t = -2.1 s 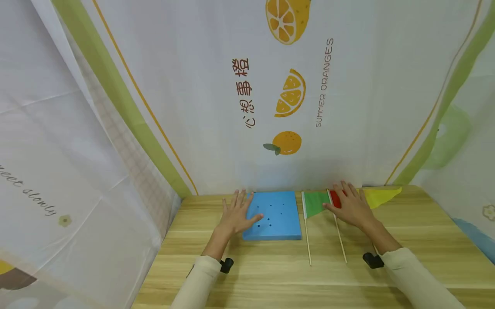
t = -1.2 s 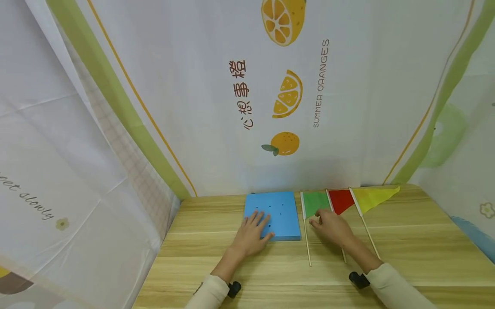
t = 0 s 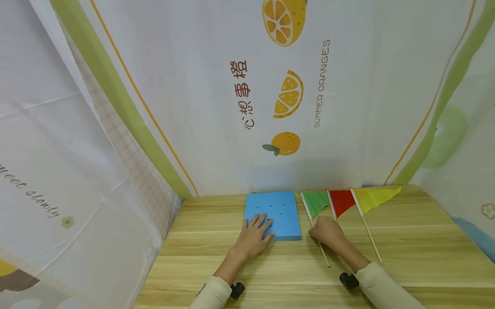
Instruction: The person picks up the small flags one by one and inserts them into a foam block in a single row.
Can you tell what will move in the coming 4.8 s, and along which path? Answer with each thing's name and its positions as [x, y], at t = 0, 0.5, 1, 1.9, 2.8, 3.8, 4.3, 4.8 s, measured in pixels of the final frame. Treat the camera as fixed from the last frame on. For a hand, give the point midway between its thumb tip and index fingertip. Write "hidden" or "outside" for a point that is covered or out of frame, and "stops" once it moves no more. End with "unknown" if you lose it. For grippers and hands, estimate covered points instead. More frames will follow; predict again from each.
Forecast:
green pennant flag: [313, 206] [314, 206] [314, 197] [307, 163] [294, 153] [283, 156] [272, 157] [266, 159]
right hand: [315, 234] [315, 236] [312, 229] [304, 206] [290, 193] [276, 186] [265, 185] [259, 184]

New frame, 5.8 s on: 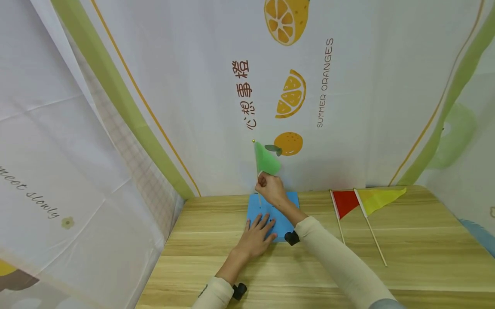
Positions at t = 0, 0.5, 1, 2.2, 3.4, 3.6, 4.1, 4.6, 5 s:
green pennant flag: [264, 162] [263, 167] [262, 170] [270, 170] [268, 175] stops
right hand: [254, 186] [253, 188] [252, 191] [258, 189] [298, 198] [308, 200] [328, 208] [337, 224] [342, 229]

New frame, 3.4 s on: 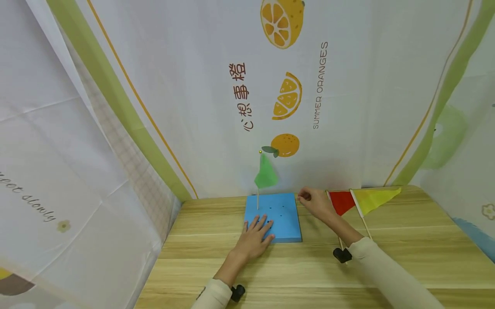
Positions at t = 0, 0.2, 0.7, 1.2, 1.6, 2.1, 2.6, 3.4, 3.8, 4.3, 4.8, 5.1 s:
red pennant flag: [340, 203] [340, 203] [340, 203] [339, 202] [339, 203] [338, 203] [338, 201] [333, 191] [332, 181] [334, 167] [325, 162] [317, 159]
right hand: [295, 199] [305, 201] [325, 208] [334, 224] [339, 229] [340, 230] [339, 229] [334, 219] [333, 210] [327, 206] [318, 200] [310, 198]

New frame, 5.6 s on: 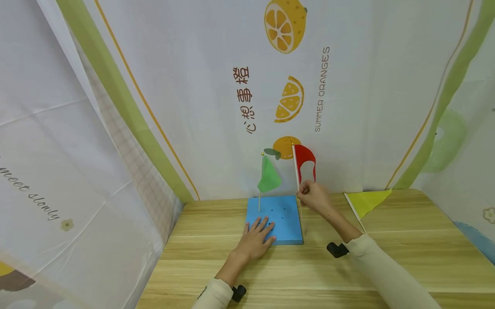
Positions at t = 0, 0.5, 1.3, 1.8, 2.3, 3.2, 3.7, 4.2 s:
red pennant flag: [301, 156] [289, 154] [278, 152] [275, 155] [273, 156] [274, 160] stops
right hand: [296, 194] [283, 190] [272, 185] [268, 186] [267, 187] [271, 192] [295, 196] [336, 205]

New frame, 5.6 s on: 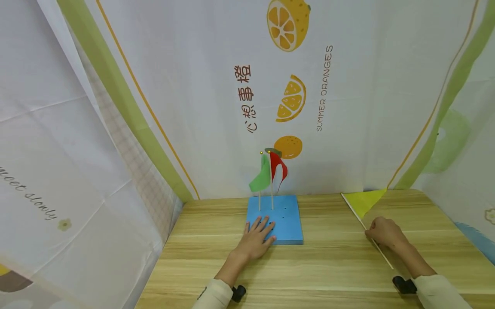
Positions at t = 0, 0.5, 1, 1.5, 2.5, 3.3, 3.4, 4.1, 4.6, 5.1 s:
yellow pennant flag: [361, 202] [364, 201] [353, 190] [349, 161] [323, 145] [297, 142] [295, 144] [293, 152] [291, 152] [287, 156]
right hand: [368, 236] [368, 234] [357, 226] [343, 209] [314, 191] [288, 185] [285, 185] [283, 189] stops

